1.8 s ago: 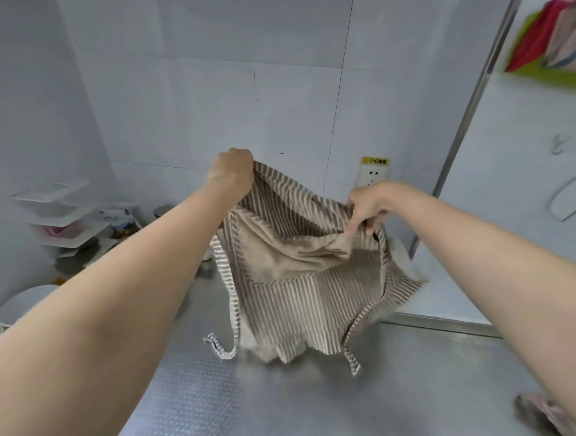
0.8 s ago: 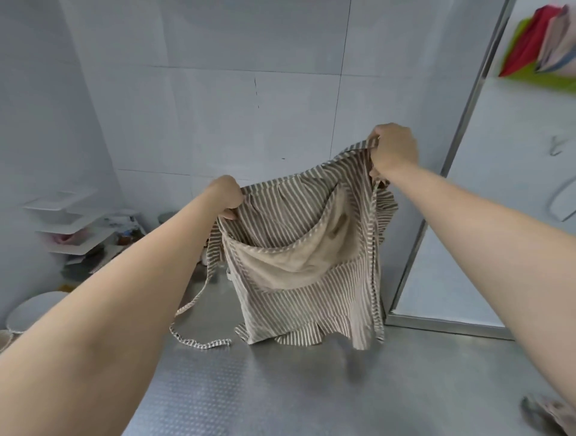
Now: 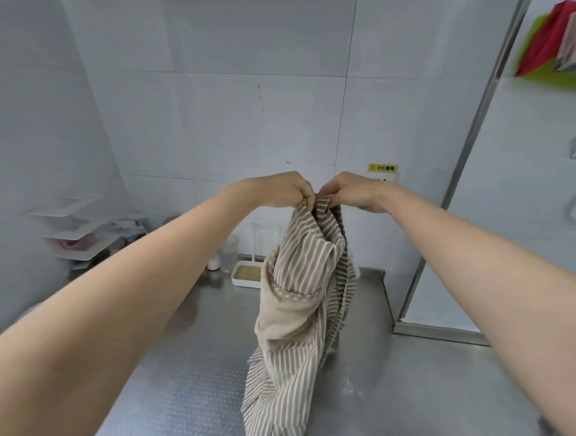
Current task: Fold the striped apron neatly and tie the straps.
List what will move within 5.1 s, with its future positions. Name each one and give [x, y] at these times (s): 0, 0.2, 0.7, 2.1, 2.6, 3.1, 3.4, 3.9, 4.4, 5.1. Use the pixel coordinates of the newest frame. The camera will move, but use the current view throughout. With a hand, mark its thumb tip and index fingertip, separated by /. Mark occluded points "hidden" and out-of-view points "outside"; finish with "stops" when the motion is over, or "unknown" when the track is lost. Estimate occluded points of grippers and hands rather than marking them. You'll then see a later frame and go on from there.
brown and white striped apron: [299, 310] [320, 293] [300, 262] [300, 346] [306, 340] [299, 337] [298, 337] [283, 345] [290, 341] [292, 342]
left hand: [296, 203]/[309, 214] [321, 222]/[299, 219] [254, 180]/[247, 186] [239, 365]/[247, 336] [247, 344]/[248, 341] [236, 334]/[229, 324] [233, 344]/[223, 335] [218, 346]/[218, 351] [209, 320]/[218, 323] [215, 358]/[203, 388]
right hand: [322, 210]/[311, 208] [333, 186]/[327, 184] [353, 212]/[351, 211] [292, 327]/[287, 327] [312, 388]/[306, 363] [282, 255]/[283, 252] [278, 235]/[276, 234] [249, 279]/[248, 274] [249, 390]/[242, 375] [180, 421]/[187, 431]

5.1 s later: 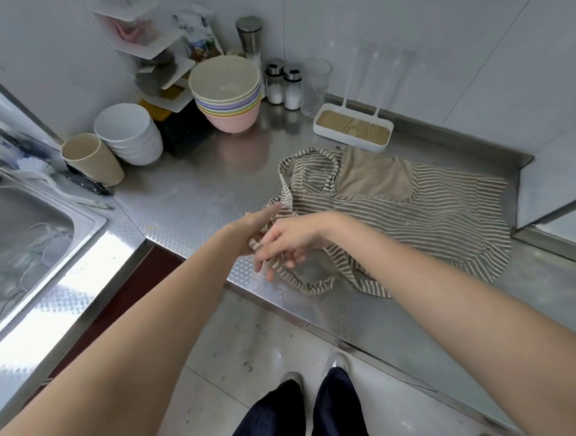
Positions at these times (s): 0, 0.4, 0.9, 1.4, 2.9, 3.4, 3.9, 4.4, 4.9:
brown and white striped apron: [389, 216] [388, 216] [389, 221] [386, 222] [385, 189] [385, 192] [393, 204] [385, 206] [383, 209]
left hand: [290, 207]/[273, 230] [228, 251]/[232, 246] [282, 259]/[285, 246] [287, 269]/[293, 236] [288, 171]/[295, 161] [305, 199]/[306, 196] [294, 191]/[296, 182] [321, 241]/[333, 227] [328, 198]/[307, 188]
right hand: [254, 258]/[261, 269] [294, 245]/[312, 210] [357, 275]/[359, 264] [396, 236]/[390, 236] [446, 186]/[440, 182] [427, 241]/[411, 221] [420, 284]/[421, 282] [403, 277]/[404, 243] [420, 216]/[431, 220]

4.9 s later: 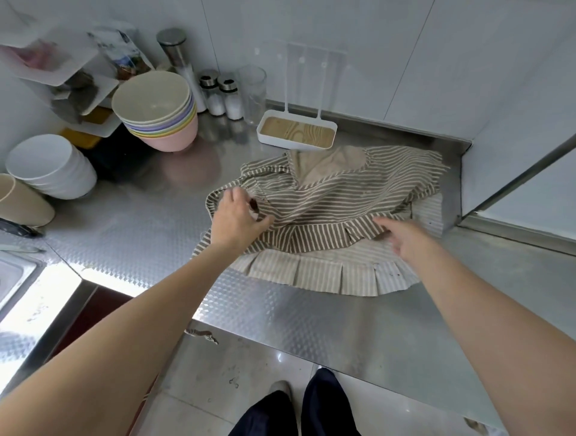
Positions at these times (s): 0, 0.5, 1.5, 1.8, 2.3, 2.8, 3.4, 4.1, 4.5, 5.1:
brown and white striped apron: [328, 216] [328, 225] [320, 233] [324, 231] [309, 230] [311, 233] [320, 230] [333, 232] [324, 214] [316, 234]
left hand: [270, 213]/[248, 205] [229, 203]/[231, 197] [225, 168]/[224, 172] [166, 176]/[145, 167] [248, 190]/[241, 203] [231, 228]/[228, 237] [219, 218]/[214, 218] [287, 194]/[298, 183] [292, 211]/[302, 196] [263, 252]/[277, 216]
right hand: [366, 218]/[380, 220] [377, 247]/[377, 260] [274, 185]/[265, 163] [269, 172]/[253, 156] [255, 149]/[248, 154] [258, 151]/[253, 148] [285, 162]/[281, 147] [338, 198]/[350, 184] [341, 168]/[340, 165] [329, 256]/[311, 245]

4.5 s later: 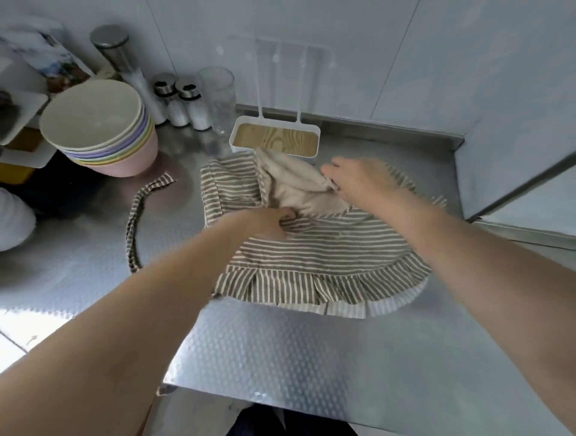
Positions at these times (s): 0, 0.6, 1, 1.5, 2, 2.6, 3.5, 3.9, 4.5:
brown and white striped apron: [320, 238] [315, 268] [317, 264] [316, 265] [317, 267] [337, 266] [301, 253] [327, 275] [385, 251]
left hand: [282, 237]/[291, 216] [255, 296]/[268, 254] [226, 250]/[232, 236] [242, 276]/[241, 254] [247, 285]/[249, 253] [354, 294]/[348, 226] [303, 255]/[320, 215] [334, 265]/[360, 245] [357, 262]/[351, 229]
right hand: [335, 184]/[334, 181] [333, 292]/[310, 279] [394, 294]/[389, 265] [303, 285]/[319, 275] [294, 295]/[319, 300] [438, 246]/[431, 236] [366, 254]/[372, 235] [383, 315]/[389, 294] [390, 306]/[406, 295]

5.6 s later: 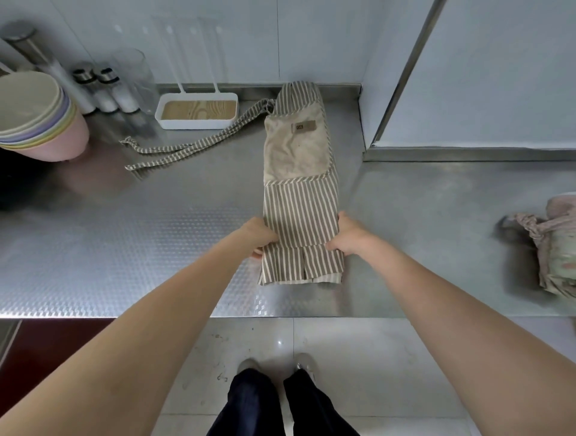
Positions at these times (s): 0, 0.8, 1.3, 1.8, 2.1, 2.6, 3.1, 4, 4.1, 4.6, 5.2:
brown and white striped apron: [300, 184] [300, 179] [302, 182] [304, 174] [304, 171] [302, 193] [310, 198] [306, 212] [307, 214] [312, 212] [296, 229]
left hand: [274, 237]/[270, 230] [278, 250]/[267, 238] [300, 242]/[302, 222] [291, 234]/[300, 217] [284, 213]/[281, 204] [287, 219]/[280, 221] [275, 210]/[267, 190] [289, 215]/[272, 213] [285, 235]/[262, 215] [289, 245]/[301, 204] [286, 228]/[283, 225]
right hand: [325, 246]/[334, 219] [311, 203]/[317, 222] [315, 215]/[324, 221] [310, 237]/[311, 215] [308, 241]/[302, 197] [316, 229]/[320, 219] [318, 222]/[333, 232] [318, 233]/[316, 229] [317, 231]/[321, 230] [307, 222]/[315, 230] [315, 250]/[313, 230]

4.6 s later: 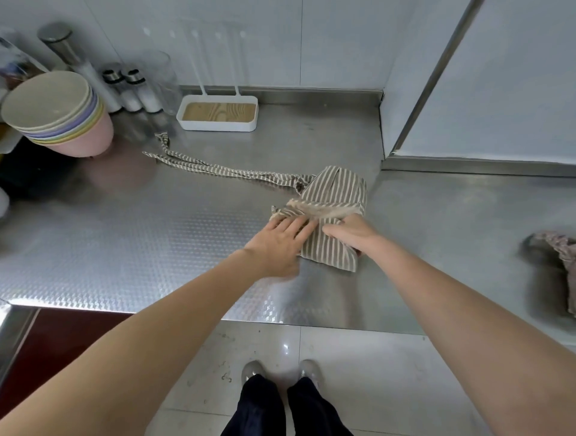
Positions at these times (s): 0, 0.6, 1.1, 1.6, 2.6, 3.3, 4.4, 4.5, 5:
brown and white striped apron: [326, 220] [308, 236] [317, 245] [318, 247] [300, 230] [306, 214] [311, 251] [312, 257] [303, 197]
left hand: [301, 252]/[315, 211] [299, 235]/[295, 231] [306, 234]/[294, 229] [269, 234]/[271, 224] [291, 237]/[302, 224] [304, 254]/[297, 265] [293, 261]/[292, 207] [285, 251]/[294, 211] [267, 209]/[271, 182]
right hand: [320, 230]/[328, 238] [327, 259]/[326, 238] [311, 252]/[322, 211] [308, 246]/[309, 229] [292, 227]/[288, 211] [318, 213]/[310, 201] [292, 191]/[295, 190] [324, 170]/[326, 168] [374, 198]/[376, 198]

